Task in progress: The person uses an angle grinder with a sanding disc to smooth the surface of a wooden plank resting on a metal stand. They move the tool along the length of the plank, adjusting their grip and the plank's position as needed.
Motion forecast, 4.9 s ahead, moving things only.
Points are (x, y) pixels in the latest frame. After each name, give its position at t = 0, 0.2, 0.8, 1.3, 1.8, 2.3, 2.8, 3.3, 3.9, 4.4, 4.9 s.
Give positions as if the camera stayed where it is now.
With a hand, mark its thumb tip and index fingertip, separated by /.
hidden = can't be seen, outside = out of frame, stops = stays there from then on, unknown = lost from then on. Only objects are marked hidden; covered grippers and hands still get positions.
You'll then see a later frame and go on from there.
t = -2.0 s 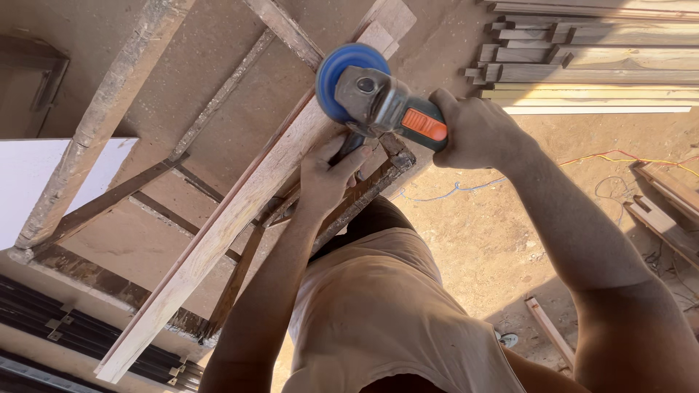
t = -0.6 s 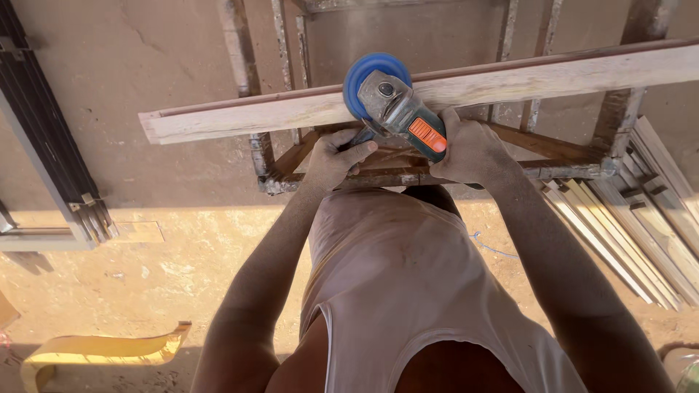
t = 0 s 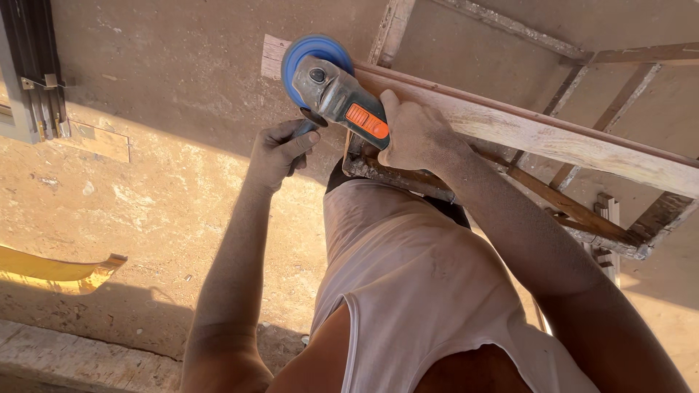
angle grinder with blue sanding disc: (339, 96) (367, 106) (536, 177) (647, 203) outside outside (576, 210) (402, 134) (378, 117) (529, 163) (673, 199)
left hand: (316, 136)/(315, 128) (340, 143)/(338, 135) (502, 197)/(497, 188) (613, 214)/(602, 210) outside outside (576, 217)/(575, 202) (374, 156)/(367, 141) (357, 138)/(356, 133) (505, 174)/(503, 160) (646, 202)/(641, 186)
right hand: (391, 158)/(392, 111) (412, 171)/(421, 124) (544, 238)/(564, 203) (635, 261)/(663, 230) outside outside (554, 244)/(591, 223) (433, 176)/(447, 131) (414, 163)/(426, 119) (541, 201)/(573, 170) (654, 228)/(698, 210)

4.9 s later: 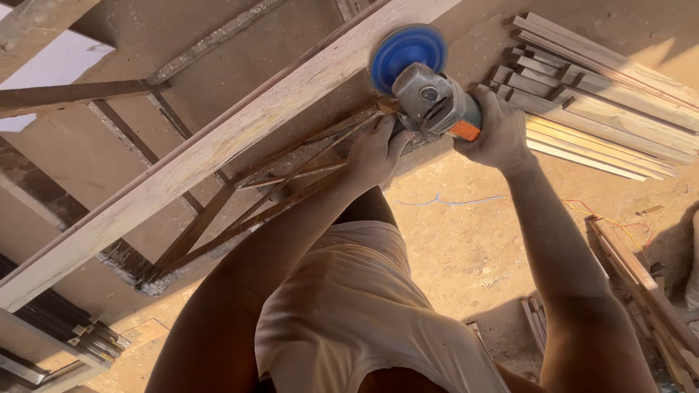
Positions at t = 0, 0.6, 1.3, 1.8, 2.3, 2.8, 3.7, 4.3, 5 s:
angle grinder with blue sanding disc: (439, 106) (588, 108) (482, 55) (592, 66) (541, 100) (445, 49) (181, 195) (157, 218) (171, 244)
long pale wooden plank: (235, 136) (267, 117) (270, 97) (266, 105) (233, 109) (299, 115) stops
left hand: (409, 134)/(402, 119) (318, 128)/(295, 74) (270, 132)/(241, 87) (253, 144)/(242, 108) (228, 122)/(217, 79) (286, 173)/(262, 146) (183, 240)/(185, 231) (171, 261)/(178, 248) (185, 284)/(190, 267)
right hand: (461, 134)/(470, 95) (544, 155)/(569, 130) (484, 103)/(506, 57) (548, 115)/(571, 88) (509, 157)/(523, 136) (447, 117)/(459, 73) (236, 213)/(204, 169) (208, 226)/(174, 193) (213, 256)/(183, 220)

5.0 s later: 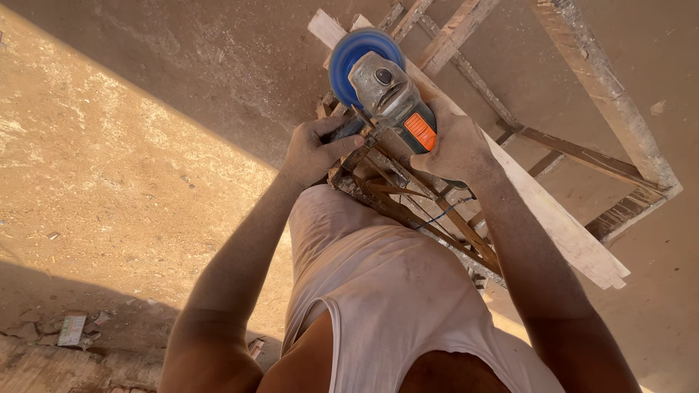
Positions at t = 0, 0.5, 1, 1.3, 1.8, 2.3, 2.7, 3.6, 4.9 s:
angle grinder with blue sanding disc: (395, 103) (455, 157) (510, 205) (533, 214) (577, 240) (611, 274) (555, 187) (422, 43) (526, 171)
left hand: (361, 141)/(354, 126) (419, 185)/(414, 172) (481, 223)/(472, 215) (512, 226)/(504, 219) (559, 246)/(549, 237) (598, 265)/(587, 253) (530, 195)/(524, 184) (388, 75)/(375, 67) (498, 185)/(484, 179)
right hand: (418, 161)/(427, 106) (461, 212)/(480, 164) (497, 253)/(520, 219) (517, 258)/(536, 232) (556, 276)/(575, 257) (578, 291)/(594, 281) (530, 230)/(555, 203) (451, 136)/(461, 69) (518, 230)/(537, 192)

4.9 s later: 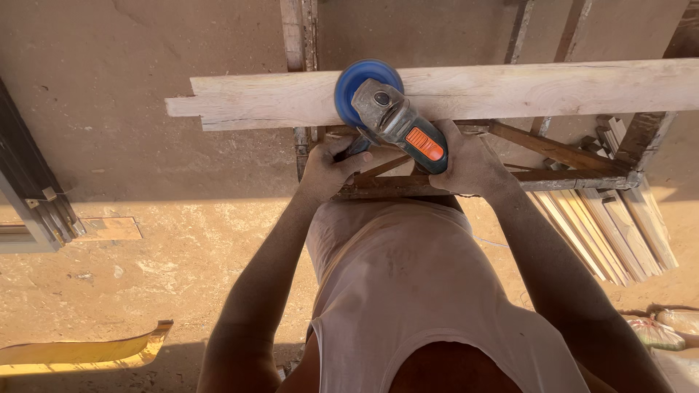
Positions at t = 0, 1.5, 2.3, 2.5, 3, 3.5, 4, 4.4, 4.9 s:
angle grinder with blue sanding disc: (395, 120) (675, 101) outside (675, 101) (654, 88) (589, 93) (497, 93) (377, 111) (282, 115)
left hand: (370, 156)/(364, 156) (645, 103)/(630, 97) (672, 101)/(653, 103) (648, 104)/(634, 104) (631, 87)/(619, 82) (556, 107)/(541, 105) (468, 122)/(456, 123) (357, 148)/(354, 155) (274, 162)/(276, 156)
right hand: (434, 177)/(435, 124) (637, 164)/(668, 136) (668, 163)/(698, 132) (642, 168)/(669, 137) (620, 157)/(648, 127) (581, 164)/(604, 128) (521, 162)/(533, 122) (430, 164)/(424, 107) (356, 161)/(339, 109)

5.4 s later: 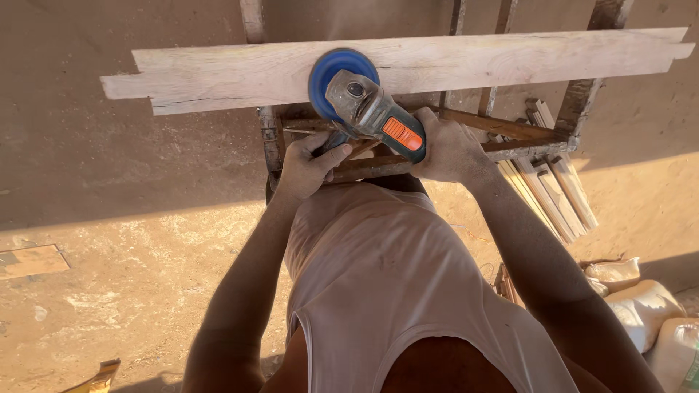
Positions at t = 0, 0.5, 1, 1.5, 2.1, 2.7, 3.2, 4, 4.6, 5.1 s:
angle grinder with blue sanding disc: (371, 110) (482, 112) (573, 103) (658, 102) (446, 70) (206, 83) (234, 72) (404, 83) (517, 73) (512, 81)
left hand: (348, 147)/(345, 148) (450, 140)/(443, 136) (547, 119)/(534, 118) (635, 102)/(619, 101) (422, 104)/(414, 102) (204, 133)/(209, 131) (225, 124)/(228, 115) (382, 123)/(377, 122) (485, 100)/(476, 95) (475, 97)/(457, 93)
right hand: (412, 167)/(417, 117) (497, 178)/(509, 141) (568, 168)/(586, 130) (630, 159)/(654, 128) (481, 131)/(480, 77) (297, 123)/(274, 72) (320, 118)/(298, 65) (452, 143)/(450, 94) (521, 136)/(540, 99) (486, 132)/(515, 98)

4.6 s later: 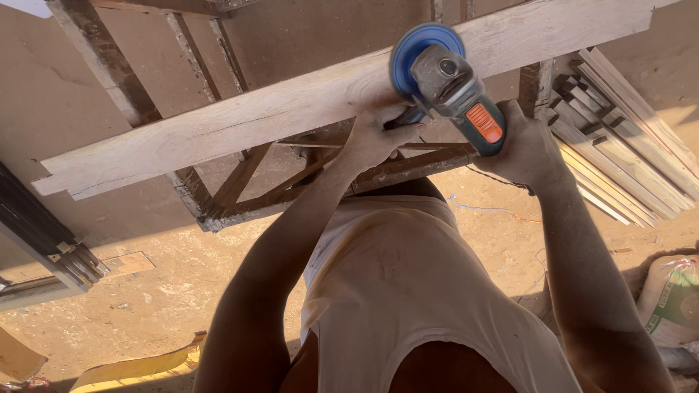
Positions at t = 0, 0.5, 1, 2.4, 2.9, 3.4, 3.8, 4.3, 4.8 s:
angle grinder with blue sanding disc: (459, 94) (450, 105) (263, 133) (659, 71) outside (675, 72) outside (689, 204) (684, 45)
long pale wooden plank: (355, 90) (355, 90) (359, 95) hidden hidden hidden (425, 69) (401, 78) (387, 68)
left hand: (420, 131)/(417, 123) (407, 129)/(395, 124) (135, 153)/(107, 137) unknown
right hand: (476, 160)/(497, 115) (434, 159)/(465, 118) (304, 174)/(299, 125) (625, 133)/(673, 85) (663, 140)/outside (656, 137)/(694, 87) outside (645, 232)/(661, 210) (640, 115)/(667, 73)

